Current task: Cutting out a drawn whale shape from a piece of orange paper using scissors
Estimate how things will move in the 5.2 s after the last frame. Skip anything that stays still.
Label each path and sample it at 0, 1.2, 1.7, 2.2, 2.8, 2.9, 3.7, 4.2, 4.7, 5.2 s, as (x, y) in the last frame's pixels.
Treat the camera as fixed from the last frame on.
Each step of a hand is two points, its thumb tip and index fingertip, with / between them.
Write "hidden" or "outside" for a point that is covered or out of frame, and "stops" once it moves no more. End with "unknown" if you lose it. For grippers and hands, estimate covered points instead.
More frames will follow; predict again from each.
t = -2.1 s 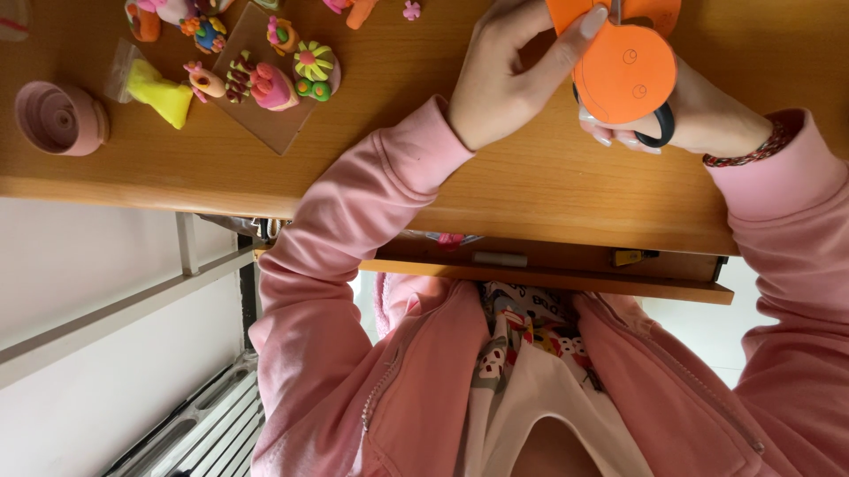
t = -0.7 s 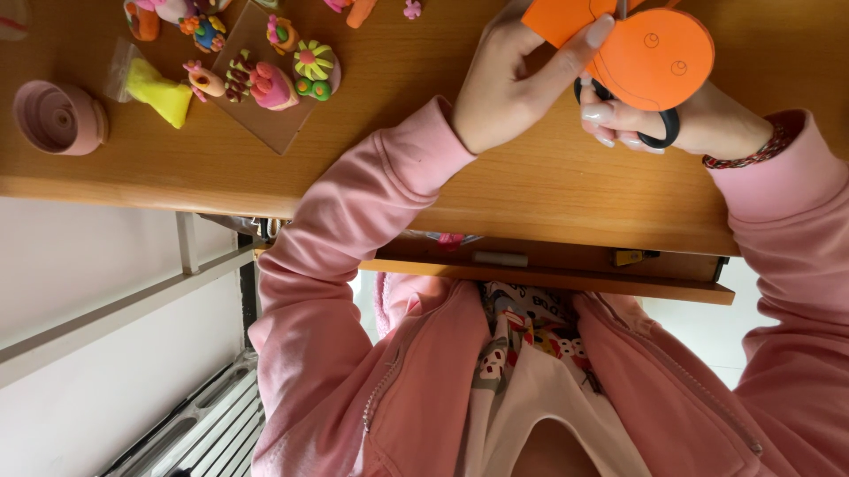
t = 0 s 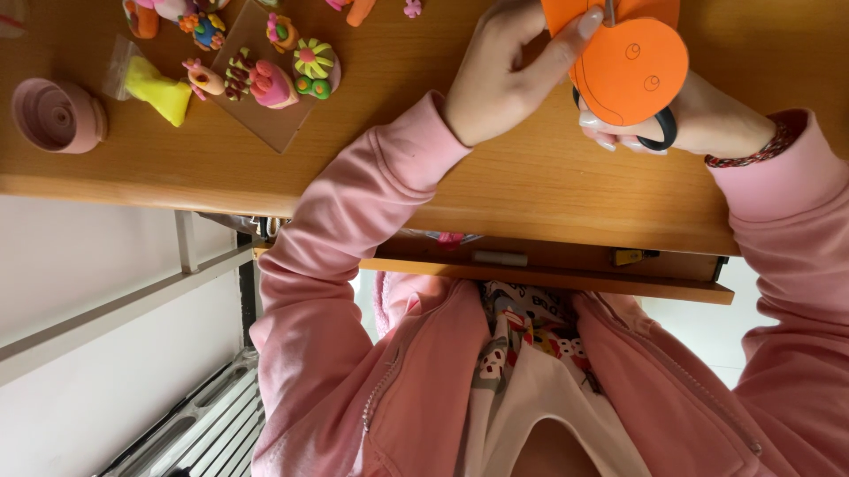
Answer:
orange paper with whale drawing: (620, 46) (620, 47) (618, 47) (618, 48) (616, 54) (616, 56) (634, 41) (645, 28) (639, 27) (638, 26)
black-handled scissors: (639, 129) (639, 128) (640, 129) (640, 129) (653, 130) (652, 131) (626, 104) (630, 83) stops
left hand: (589, 20)/(565, 56) (586, 21)/(575, 59) (589, 21)/(583, 57) (587, 22)/(583, 55) (580, 18)/(562, 59) (582, 20)/(566, 59) (590, 28)/(585, 45) (597, 40)/(578, 70) (601, 45)/(583, 98) (601, 42)/(573, 89)
right hand: (583, 123)/(617, 135) (591, 122)/(620, 137) (590, 122)/(620, 135) (584, 124)/(607, 128) (607, 136)/(613, 137) (607, 138)/(606, 133) (586, 120)/(622, 143) (593, 110)/(649, 139) (593, 108)/(650, 130) (592, 104)/(607, 124)

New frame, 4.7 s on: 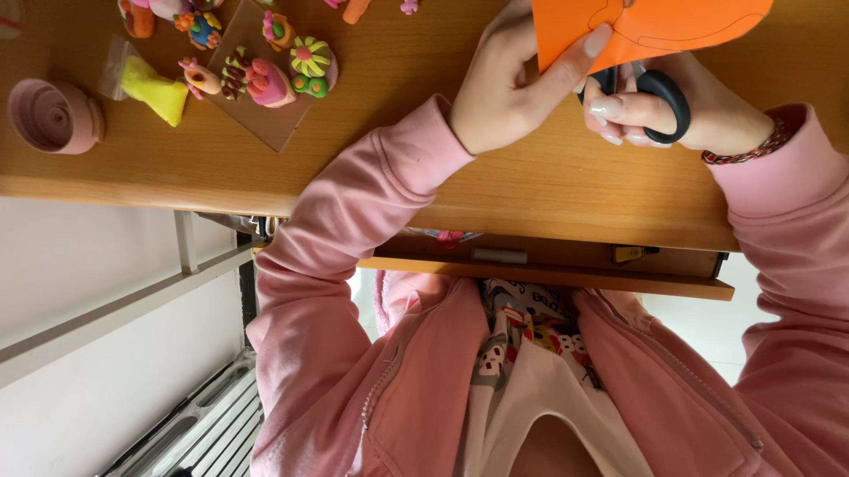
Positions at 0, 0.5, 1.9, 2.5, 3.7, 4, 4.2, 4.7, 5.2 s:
left hand: (599, 40)/(581, 94) (599, 37)/(571, 85) (586, 20)/(560, 71) (601, 39)/(583, 84) (593, 31)/(560, 80) (593, 28)/(562, 79) (590, 27)/(561, 78) (585, 22)/(555, 76) (575, 10)/(551, 63)
right hand: (592, 104)/(649, 125) (591, 100)/(605, 119) (593, 95)/(571, 95) (589, 98)/(607, 119) (595, 97)/(569, 88) (594, 96)/(569, 93) (594, 94)/(570, 92) (594, 96)/(569, 97) (590, 99)/(628, 131)

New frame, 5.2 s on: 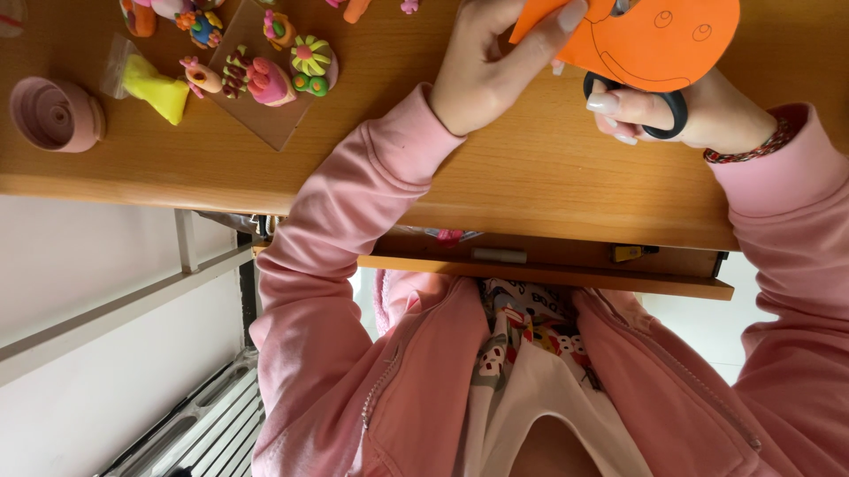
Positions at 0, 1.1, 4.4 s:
orange paper with whale drawing: (634, 33) (648, 30) (588, 52)
black-handled scissors: (630, 90) (634, 83) (637, 70)
left hand: (574, 10)/(551, 63) (591, 24)/(567, 72) (576, 12)/(534, 45)
right hand: (590, 99)/(628, 132) (592, 96)/(577, 100) (594, 98)/(635, 127)

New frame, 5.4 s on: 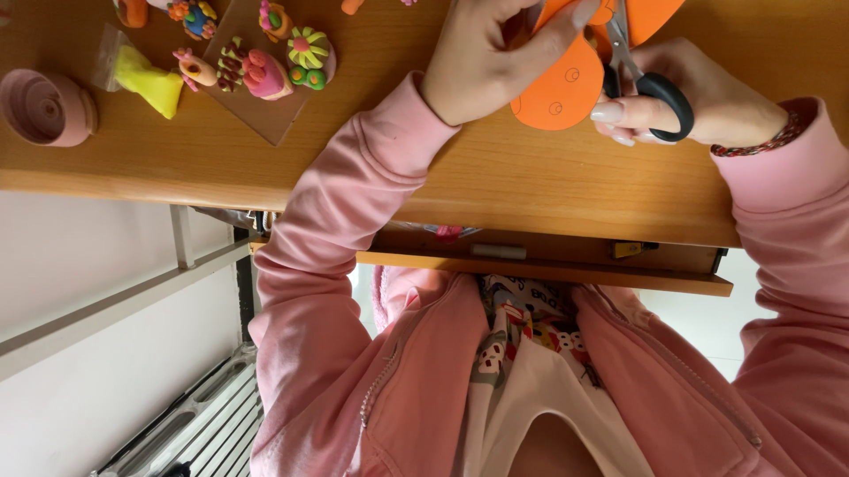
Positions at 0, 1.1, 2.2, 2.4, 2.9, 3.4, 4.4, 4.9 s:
orange paper with whale drawing: (584, 53) (599, 19) (590, 25) stops
black-handled scissors: (629, 66) (662, 39) (638, 43) stops
left hand: (584, 5)/(582, 28) (601, 25)/(575, 35) (575, 5)/(518, 42) (577, 4)/(526, 41) (582, 8)/(531, 44) (596, 13)/(585, 70) (577, 9)/(571, 37) (573, 7)/(566, 36)
right hand: (597, 110)/(635, 128) (611, 70)/(648, 105) (602, 89)/(642, 124) (600, 88)/(630, 119) (607, 89)/(616, 110) (629, 91)/(616, 110) (631, 91)/(616, 108) (633, 92)/(646, 108)

